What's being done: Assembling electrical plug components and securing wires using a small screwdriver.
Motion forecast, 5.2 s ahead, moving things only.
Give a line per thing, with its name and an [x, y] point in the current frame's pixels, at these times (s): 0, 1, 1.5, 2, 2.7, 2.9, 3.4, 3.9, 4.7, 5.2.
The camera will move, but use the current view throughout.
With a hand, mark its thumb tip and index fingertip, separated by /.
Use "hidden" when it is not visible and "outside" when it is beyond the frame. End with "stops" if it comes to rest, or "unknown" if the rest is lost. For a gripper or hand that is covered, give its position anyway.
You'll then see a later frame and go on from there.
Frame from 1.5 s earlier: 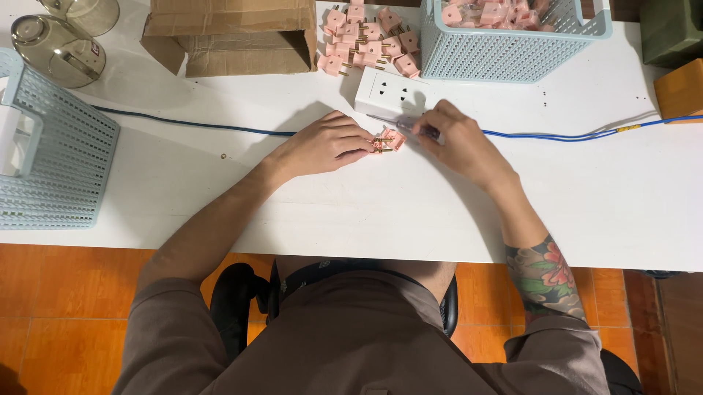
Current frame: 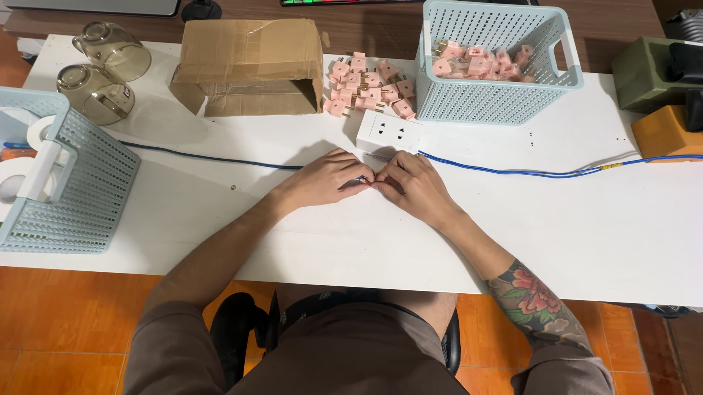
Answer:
left hand: [369, 187]/[367, 180] [369, 188]/[369, 179] [368, 187]/[369, 179] [367, 191]/[372, 169] [363, 175]/[370, 165] [361, 174]/[369, 165] [367, 188]/[367, 169] [366, 184]/[362, 172] [366, 184]/[360, 173] [365, 176]/[364, 164]

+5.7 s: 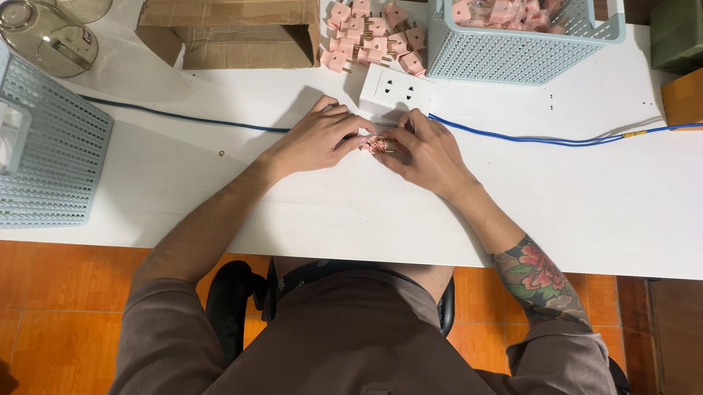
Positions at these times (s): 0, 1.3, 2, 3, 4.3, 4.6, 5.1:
dark blue cable with stripped end: [202, 121] [200, 119] [200, 120] [203, 120] [198, 110] [199, 105] [188, 110]
left hand: [366, 139]/[369, 131] [369, 156]/[371, 143] [370, 154]/[372, 142] [367, 145]/[365, 144] [360, 143]/[364, 146] [344, 120]/[354, 118] [343, 135]/[339, 115]

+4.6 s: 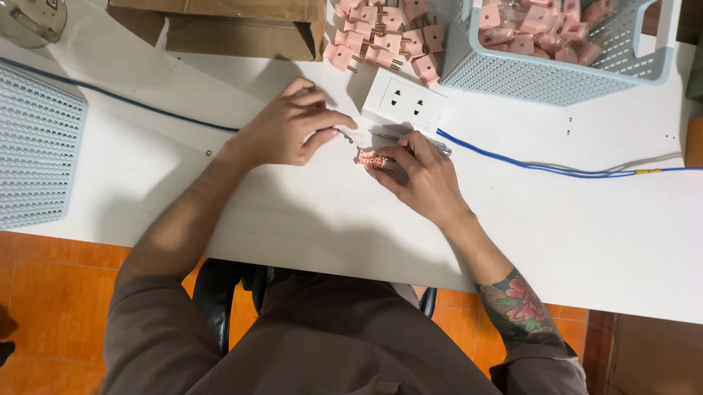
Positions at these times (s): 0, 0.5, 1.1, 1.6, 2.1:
dark blue cable with stripped end: [176, 116] [165, 115] [186, 135] stops
left hand: [341, 130]/[353, 127] [339, 143]/[336, 119] [354, 156]/[360, 135] [381, 174]/[384, 150] [375, 162]/[375, 143]
right hand: [373, 171]/[385, 155] [372, 164]/[379, 147] [396, 159]/[408, 133] [404, 152]/[414, 134] [409, 147]/[420, 133]

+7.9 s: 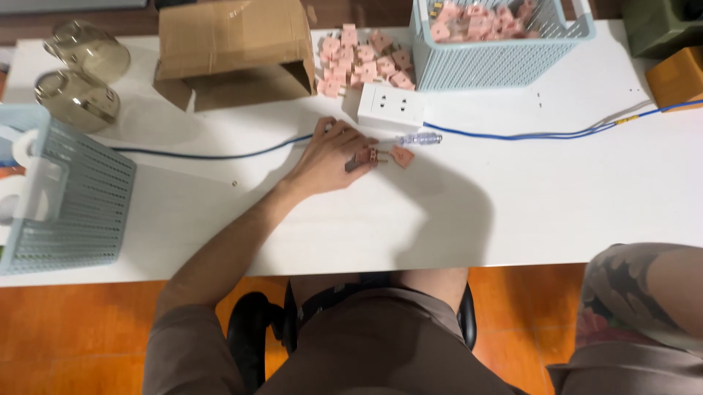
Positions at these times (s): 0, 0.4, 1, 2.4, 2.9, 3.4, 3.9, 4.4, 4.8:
small clear-handled screwdriver: [410, 139] [410, 139] [410, 137] [396, 129] [393, 132] [393, 133] [395, 136] stops

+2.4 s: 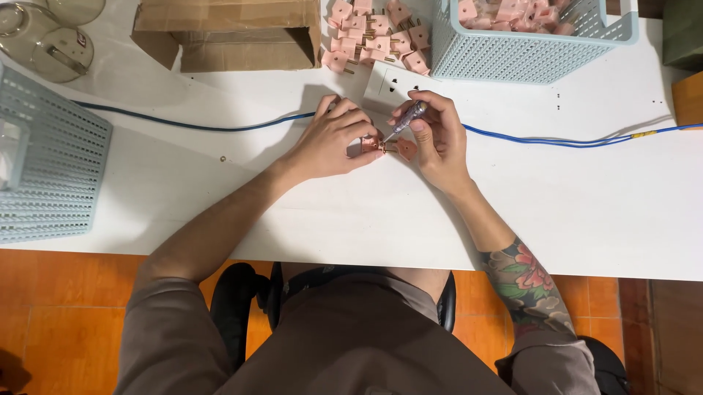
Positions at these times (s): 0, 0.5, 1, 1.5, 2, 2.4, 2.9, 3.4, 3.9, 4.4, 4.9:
small clear-handled screwdriver: [403, 122] [400, 124] [399, 126] [402, 130] [402, 132] [404, 131] [402, 134] [414, 124] [476, 125] [441, 153] [438, 156]
right hand: [416, 119]/[413, 95] [404, 127]/[404, 99] [406, 119]/[402, 102] [398, 132]/[396, 112] [399, 132]/[403, 110] [403, 132]/[401, 111] [404, 130]/[403, 110] [414, 120]/[421, 98] [469, 123]/[470, 104] [413, 160]/[420, 149] [415, 161]/[416, 154]

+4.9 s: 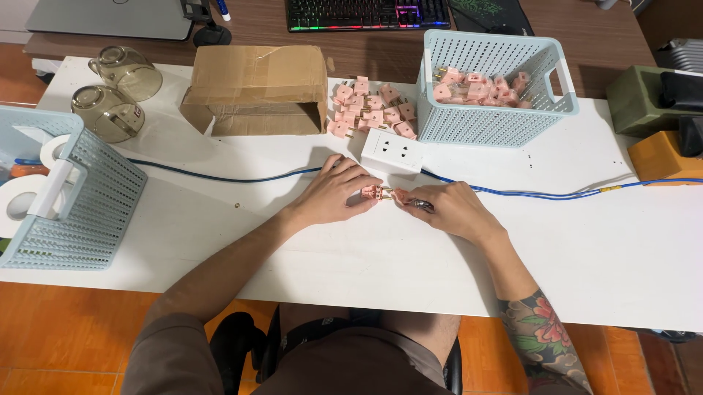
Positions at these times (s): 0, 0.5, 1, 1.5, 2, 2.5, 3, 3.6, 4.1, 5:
small clear-handled screwdriver: [426, 205] [423, 207] [412, 201] [414, 192] [403, 194] [401, 193] [404, 194] [408, 202] [411, 192] [380, 193]
pink plug base with metal prongs: [372, 192] [377, 195] [372, 198] [371, 192] [370, 194] [370, 193] [373, 192] [375, 198] [356, 166] [342, 155]
pink plug cover: [400, 196] [387, 202] [382, 197] [385, 185] [378, 191] [378, 191] [379, 192] [376, 197] [357, 165] [342, 154]
left hand: [376, 202]/[377, 185] [381, 205]/[382, 196] [375, 200]/[364, 206] [360, 207]/[362, 182] [362, 203]/[356, 185] [363, 201]/[362, 185] [364, 201]/[360, 188] [378, 200]/[385, 174] [362, 168]/[367, 151] [335, 150]/[350, 145]
right hand: [405, 208]/[406, 203] [394, 210]/[395, 204] [385, 208]/[386, 186] [389, 200]/[396, 180] [381, 201]/[384, 182] [380, 202]/[383, 179] [379, 203]/[383, 184] [378, 208]/[384, 187] [386, 192]/[391, 170] [353, 188]/[359, 182]

